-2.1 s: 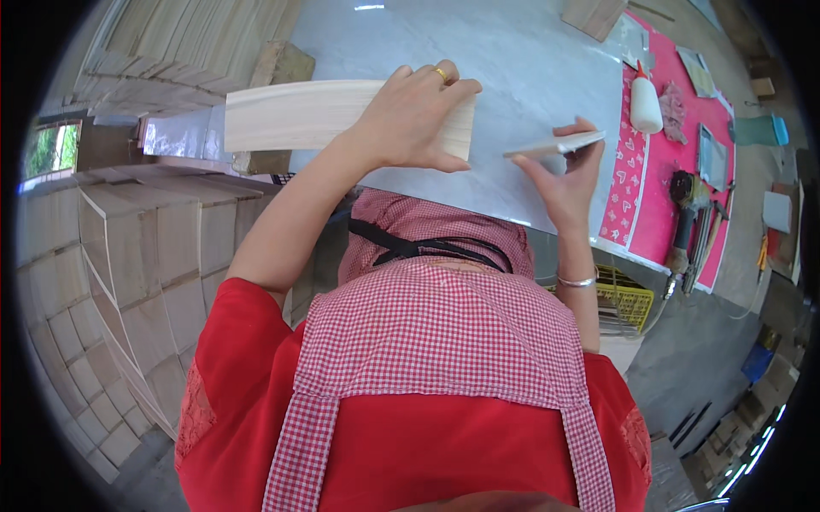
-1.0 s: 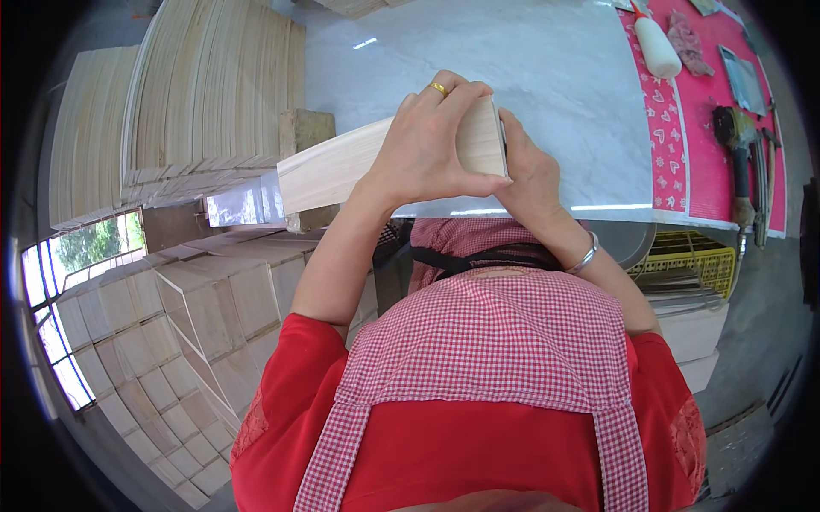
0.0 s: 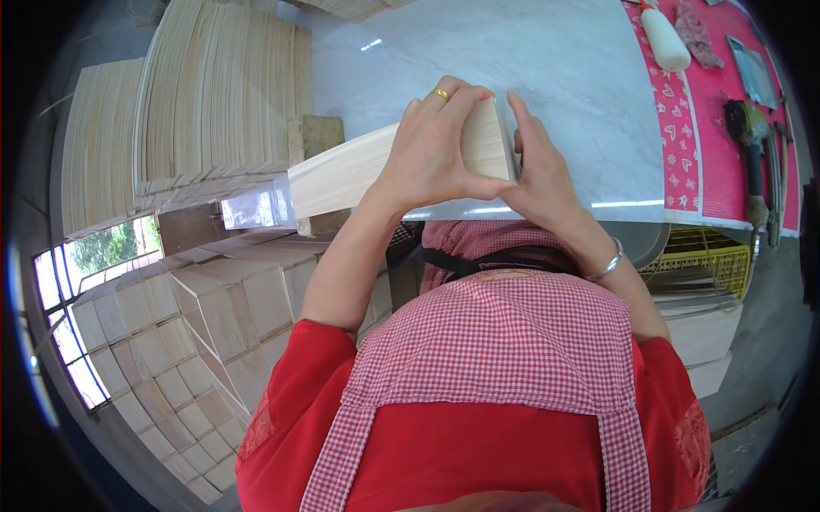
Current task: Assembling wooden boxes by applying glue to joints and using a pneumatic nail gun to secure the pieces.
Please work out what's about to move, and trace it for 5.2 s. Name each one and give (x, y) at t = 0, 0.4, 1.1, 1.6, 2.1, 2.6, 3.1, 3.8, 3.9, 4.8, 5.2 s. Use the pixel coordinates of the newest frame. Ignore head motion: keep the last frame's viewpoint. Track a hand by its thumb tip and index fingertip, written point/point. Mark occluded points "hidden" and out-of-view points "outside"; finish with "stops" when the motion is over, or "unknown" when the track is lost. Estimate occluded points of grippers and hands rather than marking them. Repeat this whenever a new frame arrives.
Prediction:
long pale wooden plank: (396, 161) (398, 160) (412, 158) (411, 157) (409, 156) (399, 159) (386, 162) (401, 138) stops
short wooden end panel: (510, 141) (504, 140) (508, 139) (507, 139) (507, 140) (507, 139) (513, 149) (521, 163) (515, 166) hidden hidden
pneumatic nail gun: (755, 152) (755, 152) (755, 152) (755, 152) (755, 152) (755, 152) (755, 152) (769, 146) (754, 146) (465, 219) (472, 204)
left hand: (501, 184)/(486, 97) (496, 180)/(483, 95) (492, 180)/(483, 97) (493, 177)/(482, 97) (493, 179)/(483, 97) (499, 179)/(484, 95) (516, 172)/(498, 91) (527, 163)/(513, 81) (521, 163)/(505, 83) (527, 162)/(509, 88) (529, 161)/(502, 92)
right hand: (492, 170)/(511, 97) (500, 237)/(503, 155) (511, 187)/(511, 167) (505, 206)/(509, 167) (507, 224)/(515, 143) (556, 216)/(550, 176) (733, 161)/(757, 147) (766, 147)/(778, 142) (759, 146)/(765, 141) (632, 187)/(630, 132) (635, 187)/(621, 126)

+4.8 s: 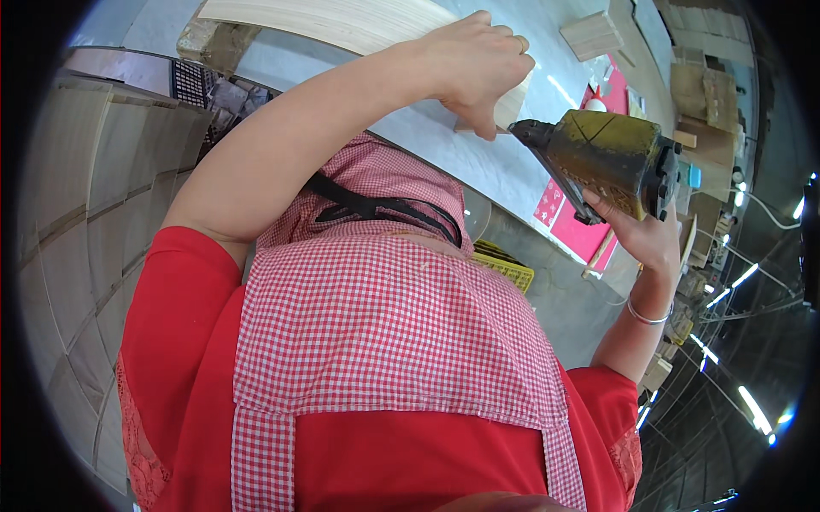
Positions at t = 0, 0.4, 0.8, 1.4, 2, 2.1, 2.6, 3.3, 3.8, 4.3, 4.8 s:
long pale wooden plank: (381, 26) (380, 23) (376, 28) (371, 28) outside outside (479, 53) (471, 61) (471, 61) (471, 61) (424, 71)
short wooden end panel: hidden hidden hidden hidden hidden hidden (586, 35) (599, 59) (535, 63) (535, 86) (541, 176)
pneumatic nail gun: (600, 164) (600, 157) (624, 112) (618, 94) (613, 186) (605, 193) (594, 205) stops
left hand: (480, 125)/(512, 69) (482, 126)/(506, 67) (483, 128)/(491, 64) (478, 131)/(490, 66) (474, 36)/(450, 4) outside (388, 33)/(386, 32) (384, 133)/(382, 111) (552, 100)/(535, 59) (539, 107)/(540, 72) (460, 169)/(512, 121)
right hand: (586, 196)/(602, 166) (587, 197)/(598, 160) (602, 140)/(618, 120) (596, 130)/(606, 104) (593, 203)/(615, 188) (584, 207)/(608, 196) (583, 92)/(615, 105) (573, 43)/(612, 76) (511, 111)/(558, 95) (520, 143)/(551, 119) (534, 176)/(539, 171)

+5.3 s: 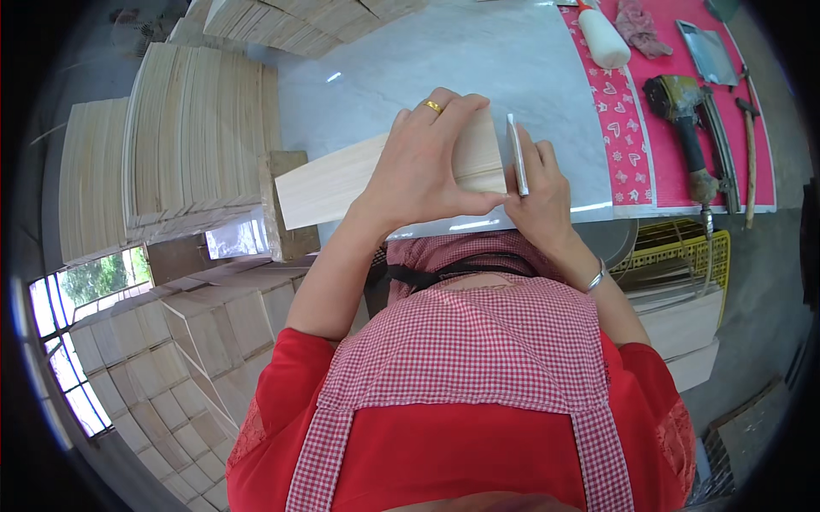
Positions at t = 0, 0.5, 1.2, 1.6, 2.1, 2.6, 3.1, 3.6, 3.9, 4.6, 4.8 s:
left hand: (492, 194)/(486, 108) (500, 194)/(493, 107) (508, 199)/(497, 110) (508, 199)/(498, 110) (495, 198)/(491, 111) (497, 191)/(492, 109) (498, 189)/(491, 107) (497, 187)/(490, 109) (494, 189)/(487, 111) (494, 196)/(484, 116) (495, 198)/(489, 116)
right hand: (509, 176)/(520, 126) (498, 177)/(513, 125) (494, 178)/(511, 127) (494, 179)/(513, 126) (499, 208)/(509, 106) (501, 261)/(512, 159) (513, 268)/(521, 180) (514, 268)/(515, 183) (522, 234)/(526, 151) (601, 159)/(608, 117) (652, 32)/(653, 28)

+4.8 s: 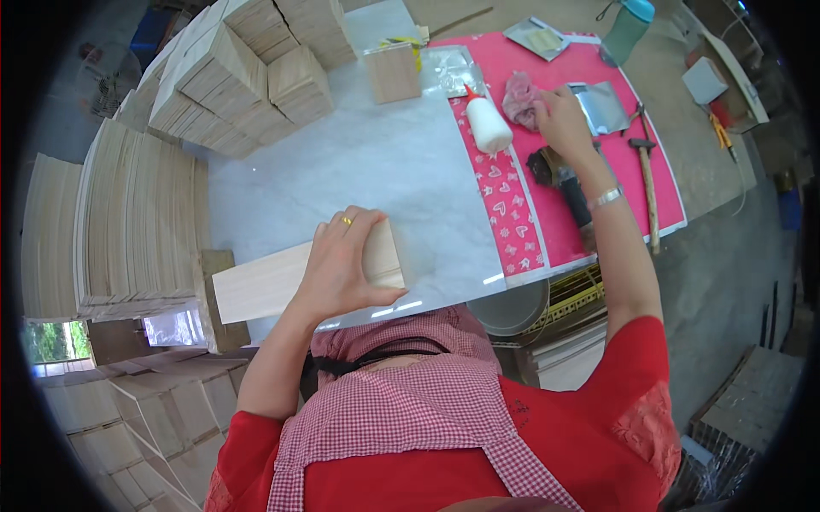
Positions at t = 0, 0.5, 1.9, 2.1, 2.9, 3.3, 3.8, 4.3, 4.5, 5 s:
long pale wooden plank: (307, 275) (290, 281) (280, 291) (279, 291) (274, 292) (274, 292) (272, 293) (289, 304) (311, 278) (325, 282)
short wooden end panel: hidden hidden (223, 356) (221, 356) (212, 354) (211, 353) (210, 352) (214, 294) (228, 288) (239, 303)
short wooden end panel: (404, 253) hidden hidden hidden hidden hidden hidden (253, 308) (312, 260) (349, 264)
pneumatic nail gun: (568, 188) (568, 188) (441, 285) (427, 286) (372, 237) (364, 234) (360, 232) (572, 174) (573, 177) (538, 208)
left hand: (395, 289)/(382, 219) (400, 284)/(385, 217) (416, 265)/(400, 197) unknown
right hand: (538, 104)/(540, 99) (526, 107)/(544, 107) (515, 283)/(504, 238) (511, 278)/(497, 237) (471, 212)/(469, 176) (472, 207)/(471, 171) (474, 201)/(473, 160) (602, 185)/(608, 150) (594, 198)/(605, 168) (490, 132)/(516, 103)

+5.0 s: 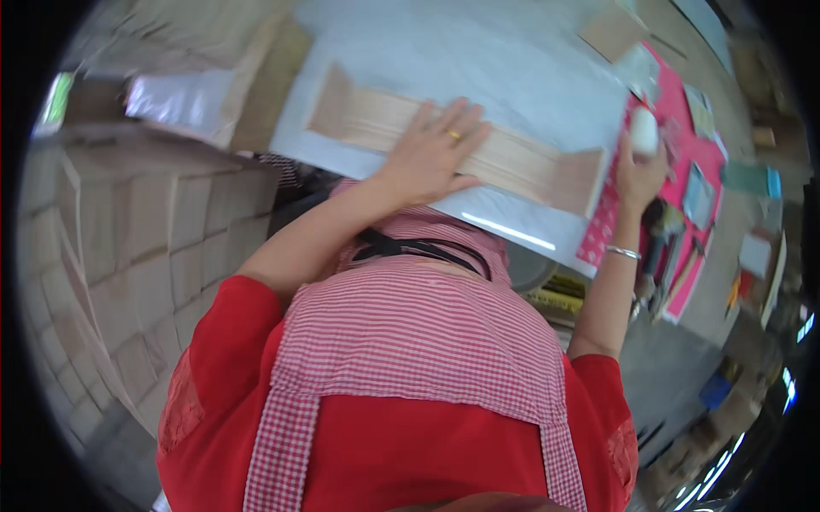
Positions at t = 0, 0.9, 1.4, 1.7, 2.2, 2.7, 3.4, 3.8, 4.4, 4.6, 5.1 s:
long pale wooden plank: (451, 147) (427, 124) stops
short wooden end panel: (329, 101) (296, 77) stops
short wooden end panel: (578, 182) (566, 170) (560, 164) stops
white glue bottle with red nozzle: (643, 131) (255, 180) (232, 162) (254, 128) (328, 65) (656, 185) (645, 237) (656, 196) (654, 137) (641, 125) (640, 129)
left hand: (475, 178)/(484, 124) (505, 166)/(510, 126) (514, 172)/(511, 128) (515, 176)/(513, 121) (507, 178)/(508, 121) (453, 145)/(463, 91) (444, 140)/(453, 87) unknown
right hand: (630, 141)/(662, 143) (479, 139)/(529, 88) (433, 143)/(475, 75) (442, 117)/(481, 59) (454, 72)/(497, 26) (703, 219)/(705, 183) (643, 235)/(671, 212) (650, 191)/(678, 177) (641, 136)/(660, 149) (633, 128)/(648, 138) (654, 146)/(662, 148)

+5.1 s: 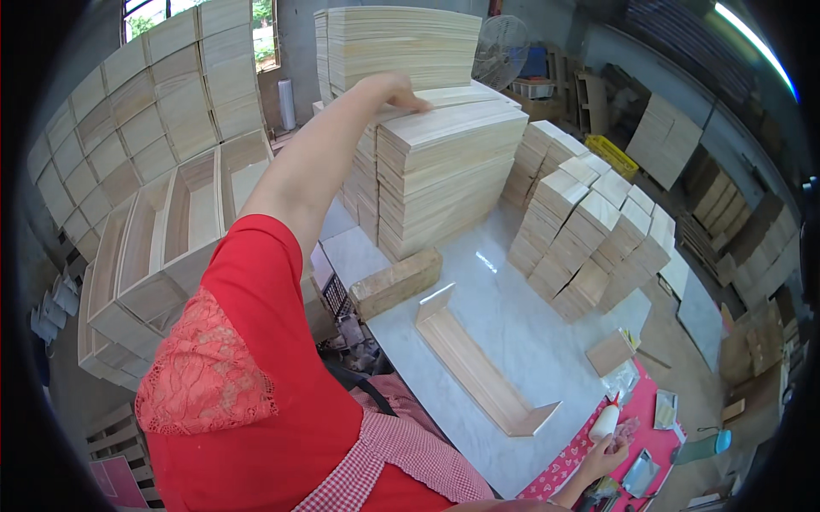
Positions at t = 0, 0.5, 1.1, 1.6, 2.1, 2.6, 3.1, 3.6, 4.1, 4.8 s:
long pale wooden plank: (433, 97) (429, 95) (431, 97) (431, 99) (430, 87) (563, 174) (561, 337) (562, 356) (546, 362) (540, 370)
left hand: (433, 110)/(400, 93) (426, 99)/(396, 90) (425, 115)/(396, 98) (429, 116)/(397, 94) (429, 104)/(405, 76) (522, 141)/(534, 132) (521, 334)/(541, 331) (502, 297)/(517, 290) (510, 289)/(521, 286) (546, 386)/(589, 338)
right hand: (612, 436)/(619, 438) (612, 438)/(620, 439) (605, 444)/(615, 444) (601, 439)/(611, 438) (601, 438)/(612, 436) (617, 407)/(622, 397) (621, 424)/(620, 409) (616, 440)/(621, 426) (606, 437)/(595, 432) (594, 426)/(578, 420)

